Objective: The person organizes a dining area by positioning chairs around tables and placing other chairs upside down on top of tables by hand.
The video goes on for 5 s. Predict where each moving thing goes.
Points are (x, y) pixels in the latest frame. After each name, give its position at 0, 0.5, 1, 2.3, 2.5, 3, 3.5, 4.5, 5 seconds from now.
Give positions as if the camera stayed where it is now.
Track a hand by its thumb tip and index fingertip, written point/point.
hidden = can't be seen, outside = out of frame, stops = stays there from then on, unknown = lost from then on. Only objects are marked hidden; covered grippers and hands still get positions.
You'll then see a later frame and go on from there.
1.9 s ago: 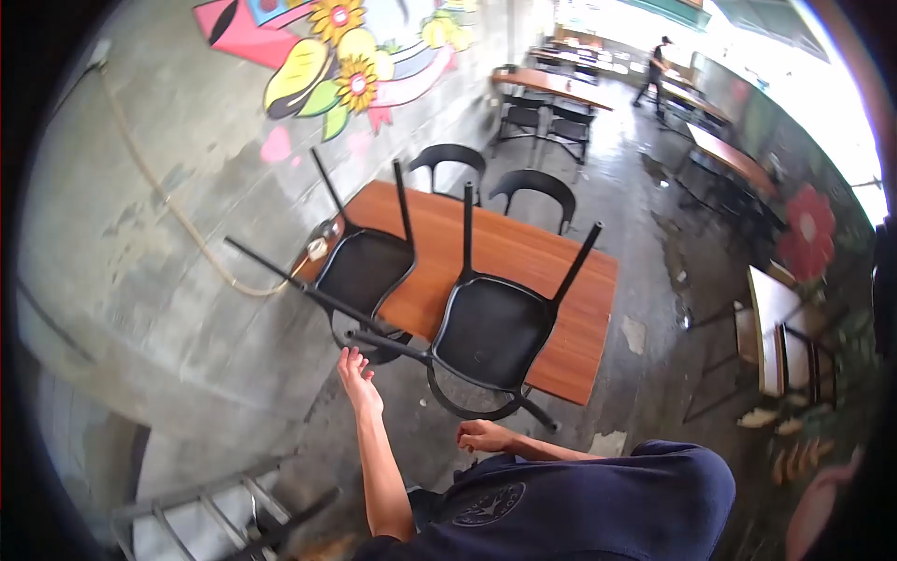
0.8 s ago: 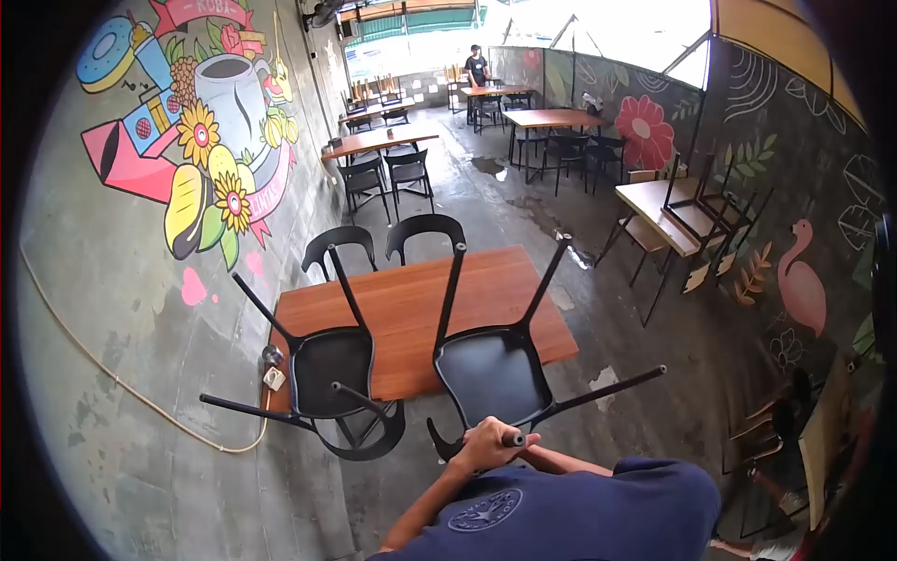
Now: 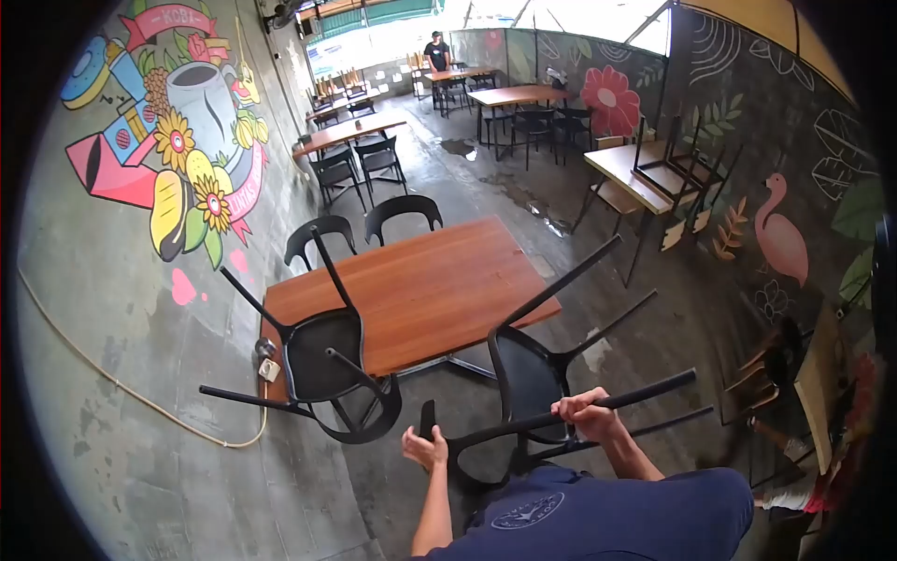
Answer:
black plastic armchair: (530, 381) (594, 400) (611, 434) (517, 424) (509, 407) (506, 400) stops
black plastic armchair: (324, 355) (324, 355) (324, 355) (324, 355) (324, 355) (324, 355) (324, 355) (330, 367) (358, 431)
left hand: (435, 426)/(413, 430) (507, 429)/(494, 432) (640, 426)/(628, 430) (463, 467)/(468, 469) (467, 443)/(468, 444) (470, 433)/(466, 433) (408, 458)/(390, 464) (223, 392)/(227, 408) (233, 454)/(234, 472)
right hand: (579, 418)/(587, 422) (693, 395)/(693, 407) (667, 443)/(663, 448) (582, 407)/(579, 409) (576, 388)/(573, 389) (573, 383)/(571, 379) (572, 386)/(577, 377) (334, 379)/(346, 395) (412, 461)/(423, 479)

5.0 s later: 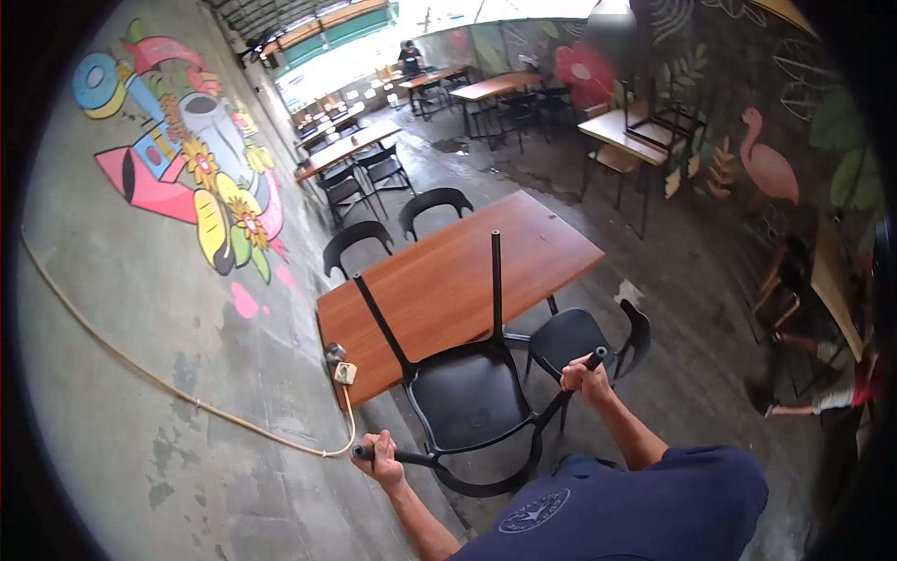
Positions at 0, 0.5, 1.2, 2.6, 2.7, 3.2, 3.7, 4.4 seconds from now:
black plastic armchair: (467, 397) (512, 441) (587, 452) (517, 416) (507, 409) (478, 384) (447, 416) (440, 423)
left hand: (381, 432)/(383, 455) (488, 462)/(485, 493) (698, 440)/(688, 459) (349, 492)/(354, 492) (338, 493)/(342, 493) (454, 533)/outside (464, 480)/(447, 514) (447, 414)/(440, 433)
right hand: (568, 368)/(580, 383) (709, 408)/(696, 419) (647, 506)/(635, 494) (656, 476)/(639, 482) (659, 462)/(643, 462) (588, 422)/(583, 426) (550, 442)/(548, 445) (445, 390)/(443, 409)

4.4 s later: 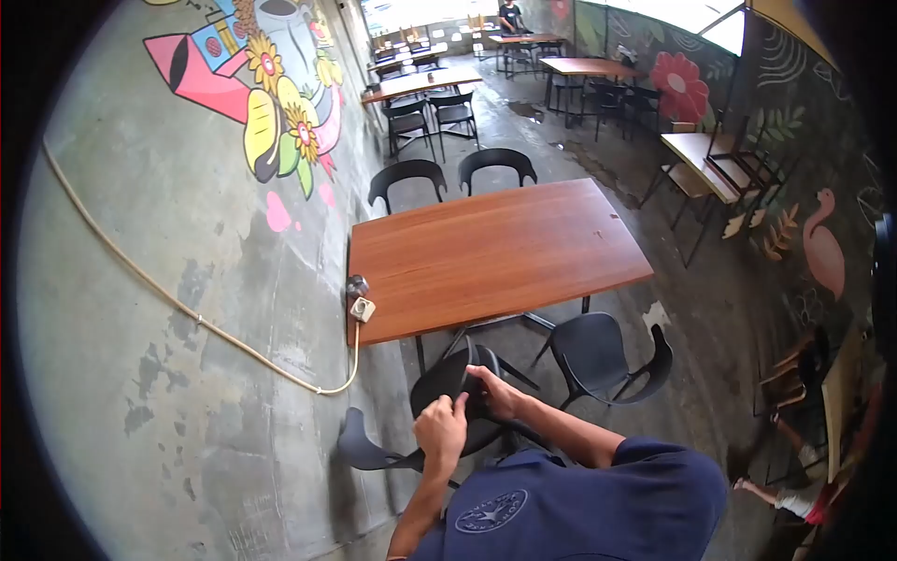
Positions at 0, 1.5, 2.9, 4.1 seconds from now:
black plastic armchair: (451, 400) (472, 374) (495, 375) (495, 375)
left hand: (464, 396)/(449, 413) (433, 415)/(424, 420) (642, 423)/(645, 431) (789, 272)/(792, 276)
right hand: (469, 371)/(459, 387) (542, 382)/(541, 379) (686, 469)/(681, 468) (802, 323)/(799, 321)

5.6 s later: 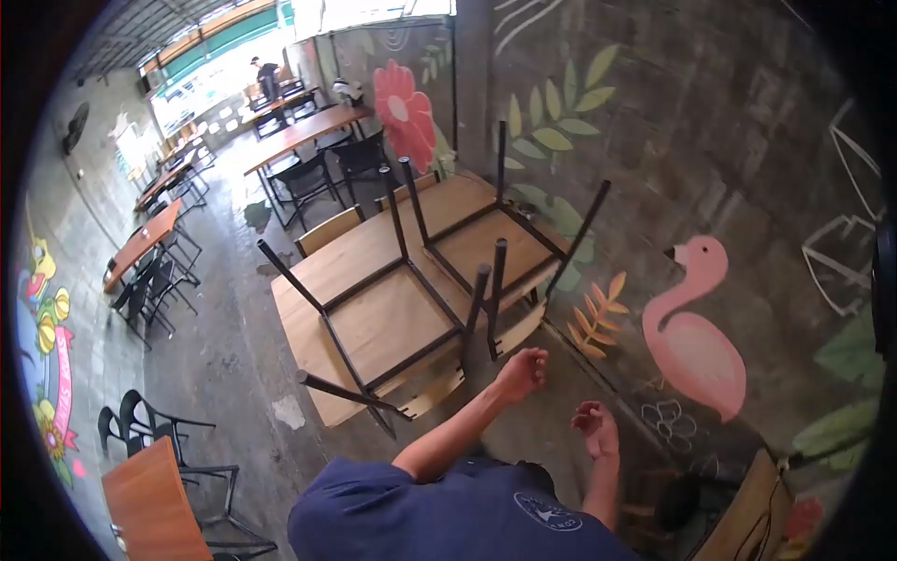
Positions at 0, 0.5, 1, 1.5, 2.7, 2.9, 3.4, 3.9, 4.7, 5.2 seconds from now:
wooden chair with black metal frame: (493, 252) (493, 252) (491, 254) (518, 269) (563, 389) (567, 400) (582, 391) (589, 387) (591, 396) (572, 412)
left hand: (534, 353)/(541, 358) (491, 326)/(500, 325) (504, 314)/(512, 312) (521, 367)/(530, 365) (536, 543)/(540, 536) (536, 555)/(539, 547) outside outside (687, 441)/(682, 454) (593, 504)/(586, 507)
right hand: (593, 413)/(585, 407) (507, 293)/(508, 270) (484, 302)/(490, 304) (545, 307)/(556, 314) (681, 388)/(686, 393) (705, 394)/(706, 398) (730, 365)/(726, 371) (688, 337)/(693, 344) (665, 428)/(659, 426) (642, 400)/(642, 403)

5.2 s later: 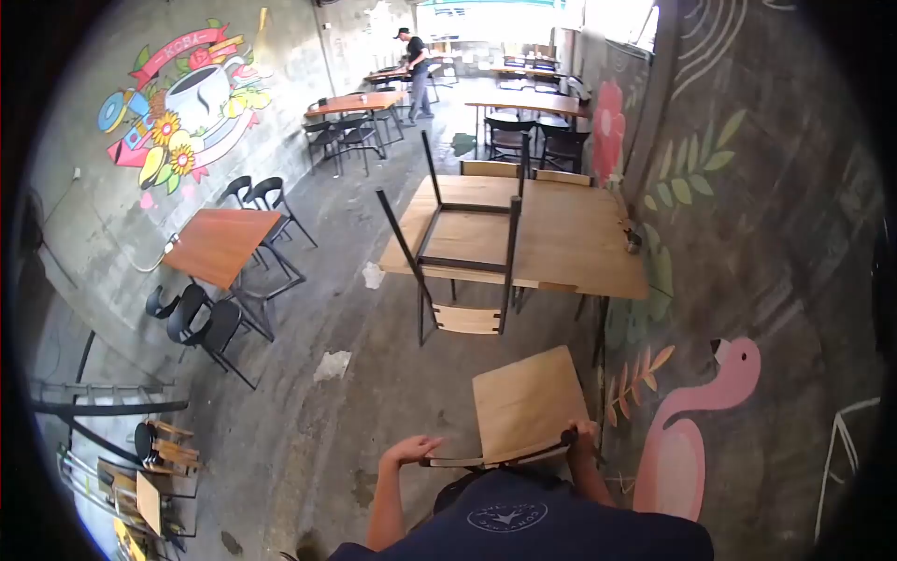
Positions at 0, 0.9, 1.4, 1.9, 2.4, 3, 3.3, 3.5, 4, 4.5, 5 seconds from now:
wooden chair with black metal frame: (530, 405) (564, 349) (572, 328) (571, 321) (570, 325) (575, 315) (573, 317) stops
left hand: (444, 441)/(442, 446) (511, 334)/(516, 344) (534, 299)/(536, 309) (525, 295)/(531, 314) (535, 302)/(542, 313) (537, 294)/(541, 299) (536, 295)/(540, 299) (529, 298)/(534, 303) (496, 316)/(498, 322) (410, 267)/(410, 265) (399, 210)/(399, 210)
right hand: (571, 424)/(570, 429) (626, 356)/(624, 361) (629, 332)/(627, 335) (626, 318)/(621, 326) (620, 341)/(616, 345) (624, 316)/(619, 320) (619, 320)/(617, 324) (614, 323)/(611, 326) (600, 354)/(599, 360) (511, 279)/(513, 279) (507, 243)/(508, 248)

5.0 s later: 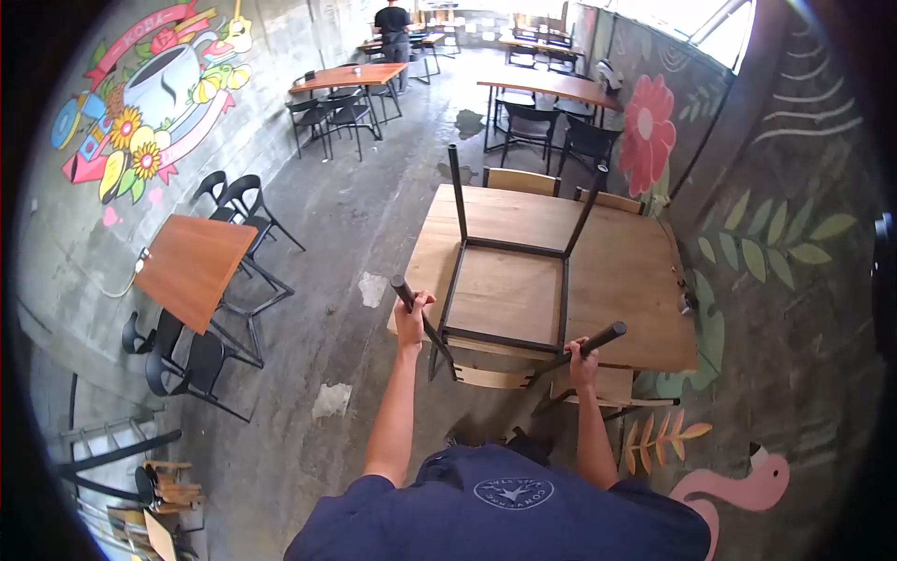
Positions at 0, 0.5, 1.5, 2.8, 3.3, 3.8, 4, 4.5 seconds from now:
wooden chair with black metal frame: (507, 296) (508, 295) (511, 296) (510, 297) (502, 314) (475, 351) (458, 357) (414, 393)
left hand: (424, 296)/(424, 291) (425, 287)/(419, 309) (424, 287)/(427, 298) (424, 291)/(428, 300) (411, 320)/(412, 330) (375, 380)/(365, 398) (360, 391)/(348, 410) (331, 456)/(323, 478)
right hand: (574, 343)/(572, 347) (576, 344)/(573, 349) outside/(410, 554) (588, 347)/(596, 341) (572, 366)/(573, 378) (555, 419)/(561, 423) (552, 418)/(553, 422) (533, 460)/(533, 463)

